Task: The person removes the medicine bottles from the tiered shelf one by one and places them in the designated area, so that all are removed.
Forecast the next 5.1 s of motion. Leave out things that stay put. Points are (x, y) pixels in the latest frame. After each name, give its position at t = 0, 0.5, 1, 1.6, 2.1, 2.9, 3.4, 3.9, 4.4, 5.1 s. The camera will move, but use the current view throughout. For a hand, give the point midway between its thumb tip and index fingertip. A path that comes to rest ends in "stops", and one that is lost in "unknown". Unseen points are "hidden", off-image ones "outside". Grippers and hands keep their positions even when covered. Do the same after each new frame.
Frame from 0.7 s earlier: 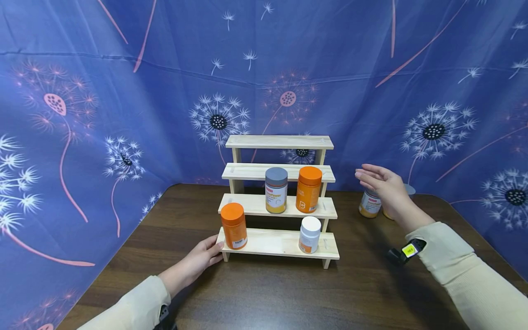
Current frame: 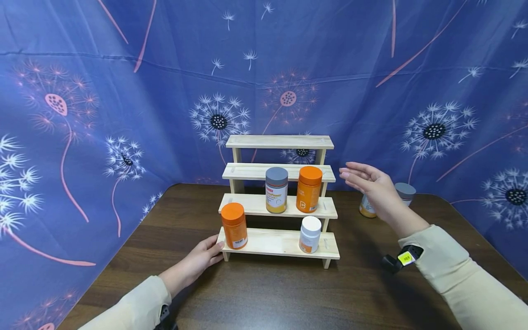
orange medicine bottle: (309, 190) (309, 190) (308, 190) (308, 189) (309, 189) (315, 190) (322, 189) (330, 190) (341, 189) (353, 187)
right hand: (352, 168) (332, 176) (315, 184) (313, 188) (313, 188) (320, 186) (328, 185) (337, 185) (348, 184) (360, 183)

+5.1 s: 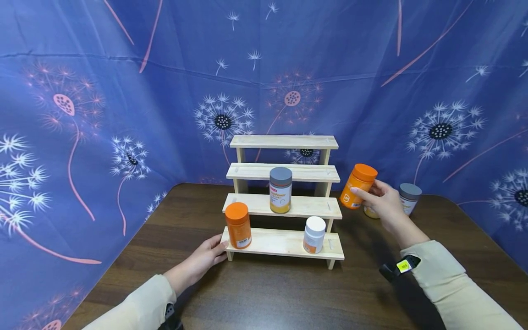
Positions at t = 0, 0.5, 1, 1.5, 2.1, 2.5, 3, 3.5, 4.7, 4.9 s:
orange medicine bottle: (358, 187) (361, 190) (356, 193) (354, 198) stops
right hand: (365, 183) (367, 186) (362, 190) (360, 196) (359, 198) (359, 202) (362, 206) (362, 212) (359, 205) (360, 201)

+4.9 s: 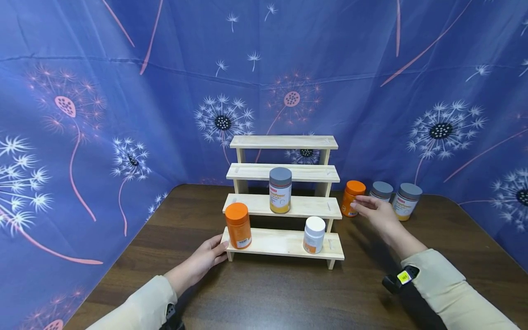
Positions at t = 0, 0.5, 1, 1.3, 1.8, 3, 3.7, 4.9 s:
gray-lidded white and yellow bottle: (280, 191) (280, 191) (280, 191) (280, 191) (280, 191) (280, 191) (280, 191) (292, 189)
right hand: (360, 201) (360, 193) (351, 189) (342, 188) (325, 187) (283, 184) (284, 183) (296, 180)

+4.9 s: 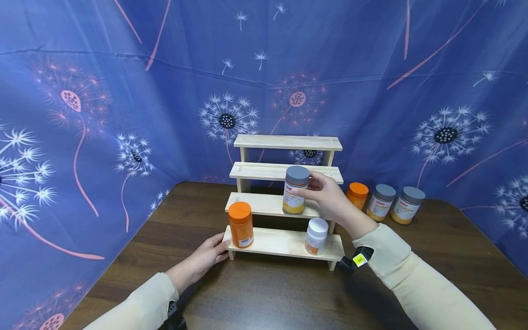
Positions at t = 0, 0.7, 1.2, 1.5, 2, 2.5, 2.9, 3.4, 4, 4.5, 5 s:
gray-lidded white and yellow bottle: (295, 190) (312, 193) (321, 192) (331, 192) (342, 193) (349, 194) (356, 195) (364, 200) (377, 210) (388, 215) (400, 220)
right hand: (300, 181) (317, 184) (328, 184) (338, 183) (349, 185) (359, 186) (366, 187) (373, 191) (386, 200) (399, 208) unknown

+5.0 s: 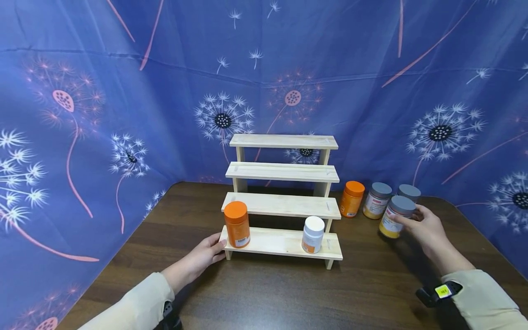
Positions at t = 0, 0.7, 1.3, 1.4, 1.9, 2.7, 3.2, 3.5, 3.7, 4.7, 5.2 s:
gray-lidded white and yellow bottle: (396, 218) (412, 224) (418, 224) stops

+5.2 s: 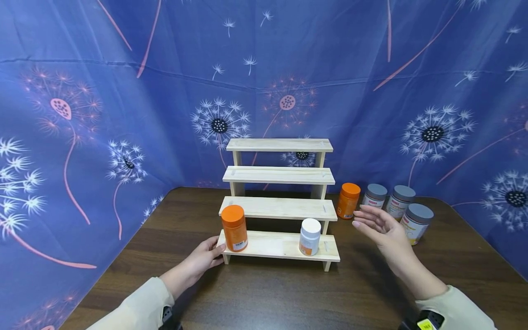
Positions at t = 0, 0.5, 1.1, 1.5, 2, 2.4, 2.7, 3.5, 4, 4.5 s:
small white medicine bottle: (310, 237) (310, 237) (310, 237) (308, 238) (308, 238) (308, 239) (309, 238) (317, 238) (324, 238) (330, 235)
right hand: (363, 217) (345, 221) (334, 223) (321, 226) (313, 231) (312, 232) (313, 232) (320, 232) (328, 231) (335, 226)

